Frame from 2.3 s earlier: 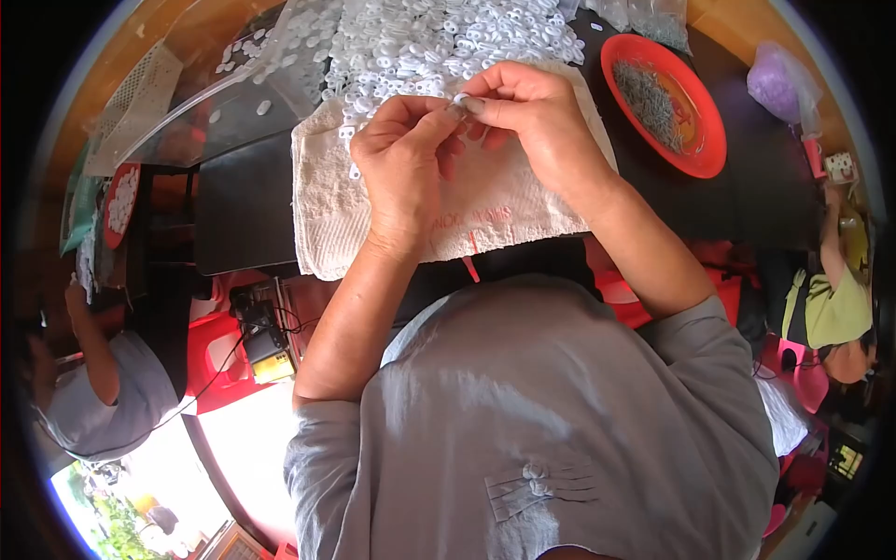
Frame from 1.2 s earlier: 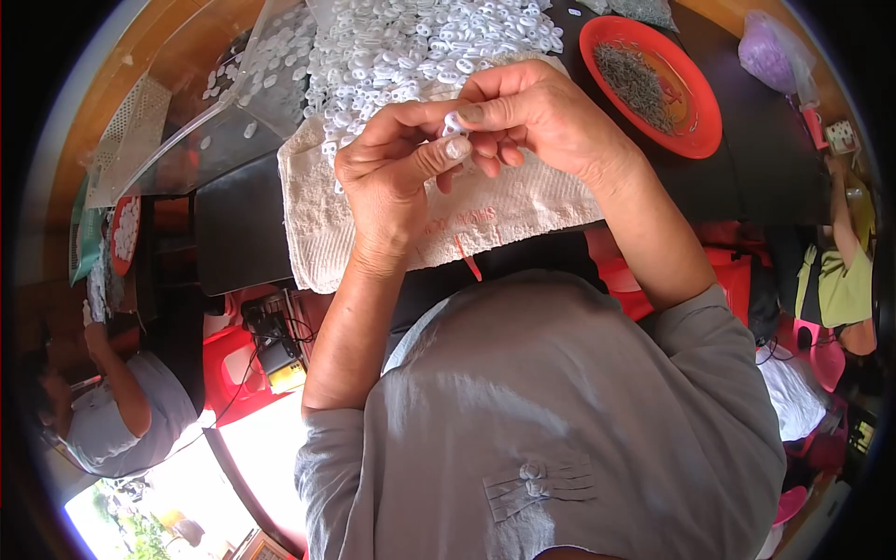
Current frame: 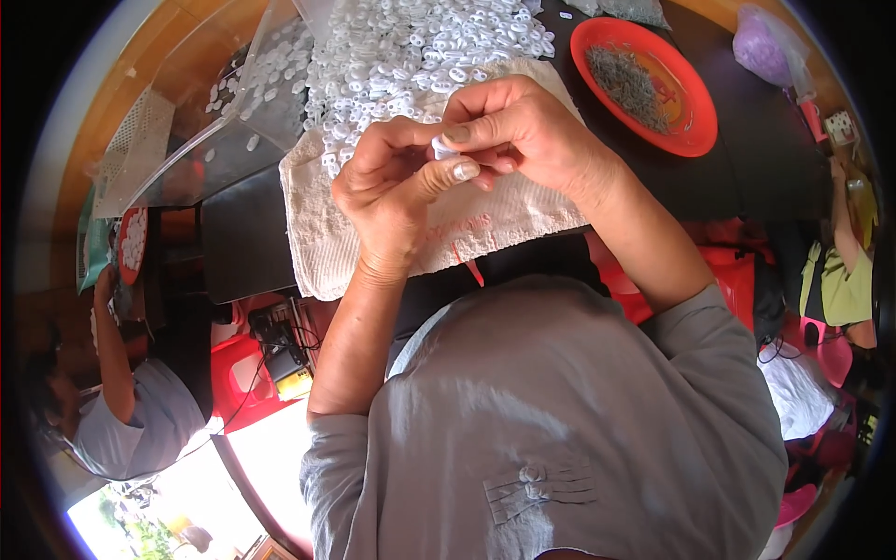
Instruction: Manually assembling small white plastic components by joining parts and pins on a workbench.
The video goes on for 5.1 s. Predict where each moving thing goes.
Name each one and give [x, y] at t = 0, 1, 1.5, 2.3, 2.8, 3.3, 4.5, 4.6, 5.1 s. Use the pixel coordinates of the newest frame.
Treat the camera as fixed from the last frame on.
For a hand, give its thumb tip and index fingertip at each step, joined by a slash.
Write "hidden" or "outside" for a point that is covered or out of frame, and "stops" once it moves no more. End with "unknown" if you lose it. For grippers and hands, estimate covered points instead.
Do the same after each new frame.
white plastic oval assembly: [444, 146] [230, 118] hidden hidden hidden hidden hidden hidden hidden
left hand: [462, 159]/[440, 136] [236, 112]/[212, 108] [393, 89]/[397, 74] [448, 121]/[458, 131] [453, 134]/[455, 134] [460, 145]/[460, 134] [445, 110]/[449, 118] [458, 126]/[449, 122] [443, 106]/[444, 104]
right hand: [447, 130]/[451, 145] [475, 67]/[472, 96] [526, 47]/[516, 71] [477, 129]/[475, 120] [479, 130]/[476, 124] [481, 136]/[478, 134] [462, 82]/[457, 80] [466, 64]/[458, 64] [471, 81]/[467, 84]

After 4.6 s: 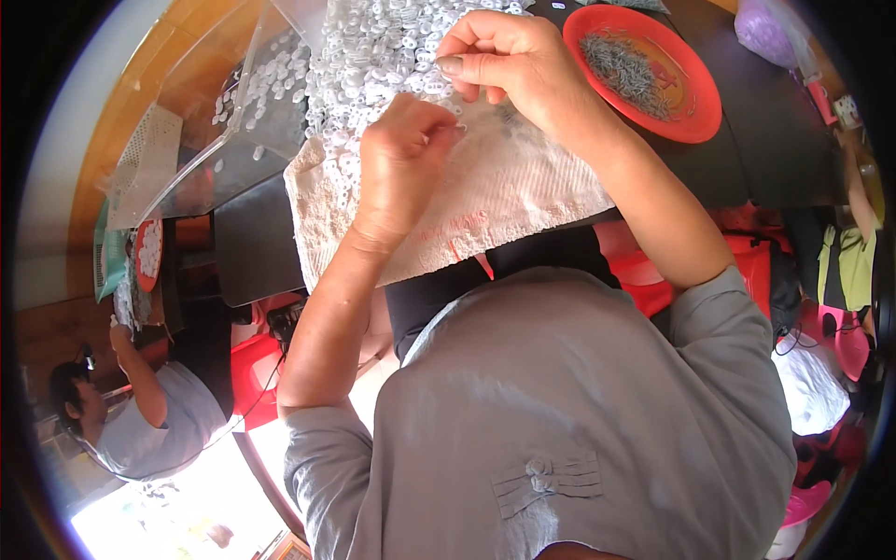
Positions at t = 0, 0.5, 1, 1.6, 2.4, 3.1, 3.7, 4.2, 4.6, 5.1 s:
left hand: [453, 125]/[444, 122] [438, 106]/[440, 103] [427, 117]/[425, 112] [465, 127]/[469, 118] [420, 128]/[424, 122] [421, 139]/[417, 135] [421, 133]/[423, 130] [424, 140]/[425, 141] [415, 138]/[418, 140] [413, 137]/[418, 138]
right hand: [453, 64]/[446, 65] [462, 80]/[459, 83] [453, 89]/[449, 93] [469, 69]/[466, 72] [453, 109]/[450, 108] [445, 129]/[440, 133] [446, 121]/[443, 124] [447, 130]/[443, 131] [447, 98]/[445, 101] [456, 93]/[442, 87]

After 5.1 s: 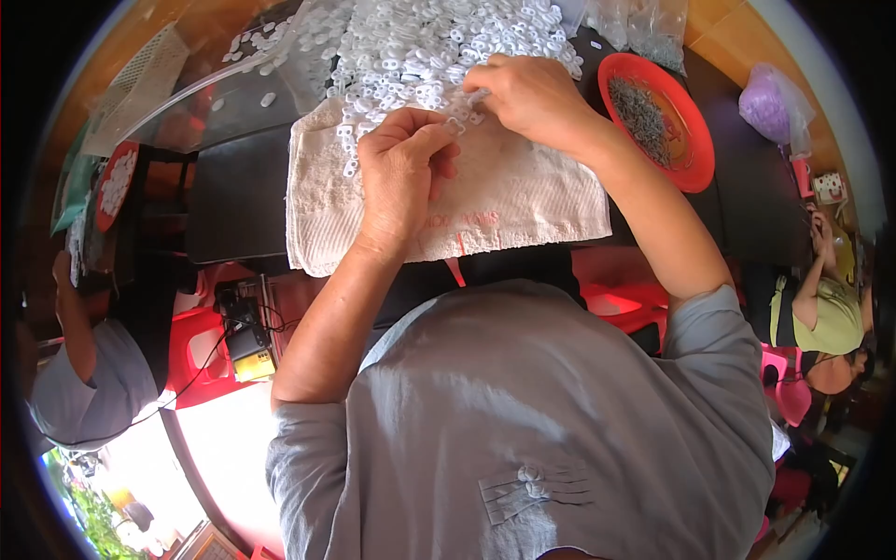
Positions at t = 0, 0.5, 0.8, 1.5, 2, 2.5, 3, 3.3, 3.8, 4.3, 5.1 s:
white plastic oval piece: hidden [470, 105] [464, 106] [452, 110] [464, 130] [465, 133] [463, 146] [457, 150] [368, 94] [429, 84] [405, 110]
left hand: [448, 124]/[450, 127] [446, 122]/[448, 126] [441, 122]/[441, 126] [445, 121]/[442, 122] [467, 142]/[460, 118] [480, 152]/[465, 119] [484, 158]/[460, 132] [479, 160]/[453, 137] [361, 88]/[337, 62] [438, 94]/[415, 54] [395, 107]/[373, 86]
right hand: [490, 96]/[477, 86] [478, 97]/[476, 102] [471, 100]/[469, 103] [465, 106]/[459, 117] [473, 117]/[472, 132] [473, 117]/[477, 137] [470, 132]/[474, 150] [472, 134]/[474, 157] [502, 78]/[491, 106] [504, 77]/[492, 104] [487, 105]/[483, 130]

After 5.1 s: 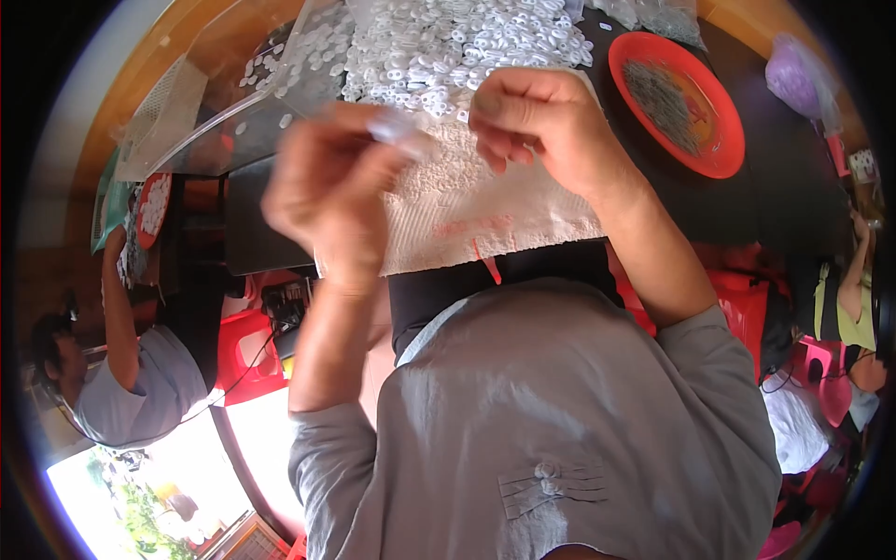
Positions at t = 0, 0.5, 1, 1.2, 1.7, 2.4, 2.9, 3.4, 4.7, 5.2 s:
translucent plastic oval base: hidden hidden hidden hidden [492, 87] hidden hidden hidden [466, 114] [467, 125]
left hand: [380, 127]/[355, 112] [438, 104]/[435, 93] [502, 141]/[496, 138] [509, 145]/[503, 141] [482, 80]/[486, 92] [493, 114]/[478, 102] [487, 93]/[481, 88] [481, 89]/[482, 87] [458, 119]/[459, 116] [461, 126]/[461, 123]
right hand: [476, 109]/[479, 134] [539, 38]/[533, 62] [523, 53]/[525, 70] [526, 54]/[519, 58] [506, 88]/[492, 72] [525, 45]/[532, 53] [519, 50]/[530, 59] [514, 48]/[525, 47] [491, 109]/[488, 106] [489, 118]/[484, 120]

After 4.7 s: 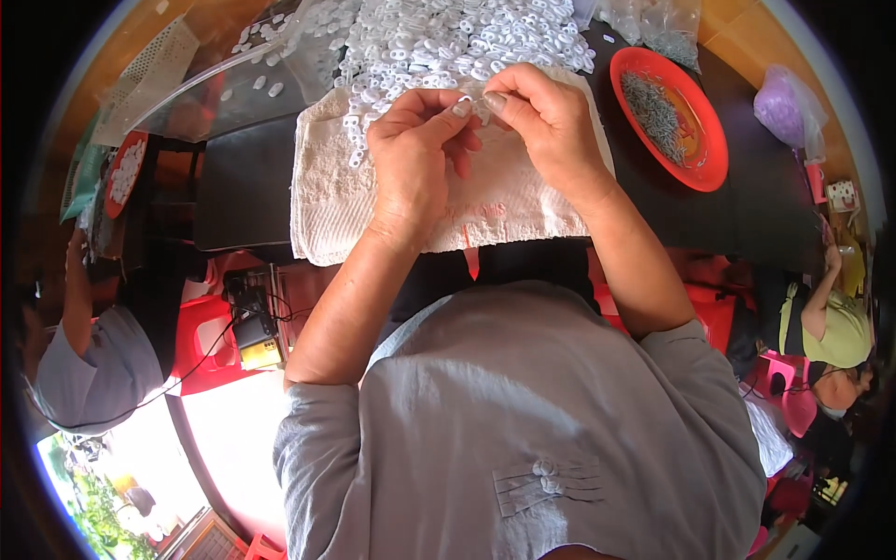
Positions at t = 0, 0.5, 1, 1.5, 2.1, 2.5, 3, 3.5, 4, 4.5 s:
translucent plastic oval base: [470, 101] [470, 112] [472, 108] [467, 114] [465, 123] [470, 115] [467, 113] stops
left hand: [462, 105]/[463, 102] [464, 112]/[463, 109] [465, 111]/[465, 110] [463, 116]/[460, 116] [465, 122]/[462, 123] [465, 116]/[464, 119] [465, 118]/[465, 119] [461, 113]/[460, 115] stops
right hand: [496, 99]/[493, 96] [492, 108]/[487, 109] [486, 106]/[483, 108] [487, 114]/[484, 112] [480, 124]/[477, 127] [524, 63]/[518, 54] [513, 69]/[502, 59] [516, 88]/[519, 82] [524, 93]/[527, 85] [520, 90]/[516, 84]

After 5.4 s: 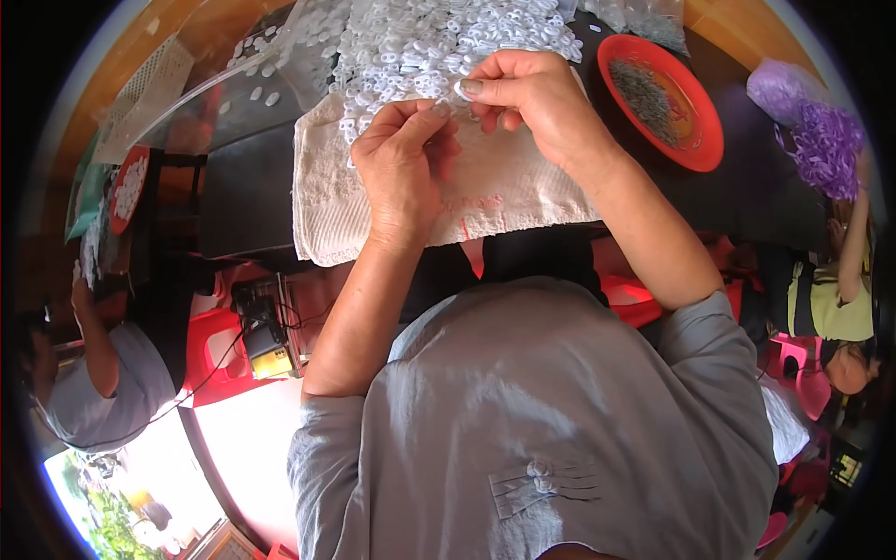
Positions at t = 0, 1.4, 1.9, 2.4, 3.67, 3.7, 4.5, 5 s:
white plastic oval piece: [462, 90] [456, 96] [459, 99] [456, 97] [468, 122] [471, 124] [480, 136] hidden
left hand: [437, 106]/[437, 111] [448, 109]/[445, 114] [454, 112]/[450, 115] [449, 110]/[447, 118] [447, 127]/[450, 111] [454, 132]/[457, 110] [478, 147]/[463, 132] outside
right hand: [467, 89]/[468, 94] [468, 96]/[467, 102] [470, 93]/[468, 105] [465, 97]/[466, 110] [477, 129]/[487, 129] [479, 128]/[488, 131] [526, 157]/[527, 168] [609, 356]/[610, 351]

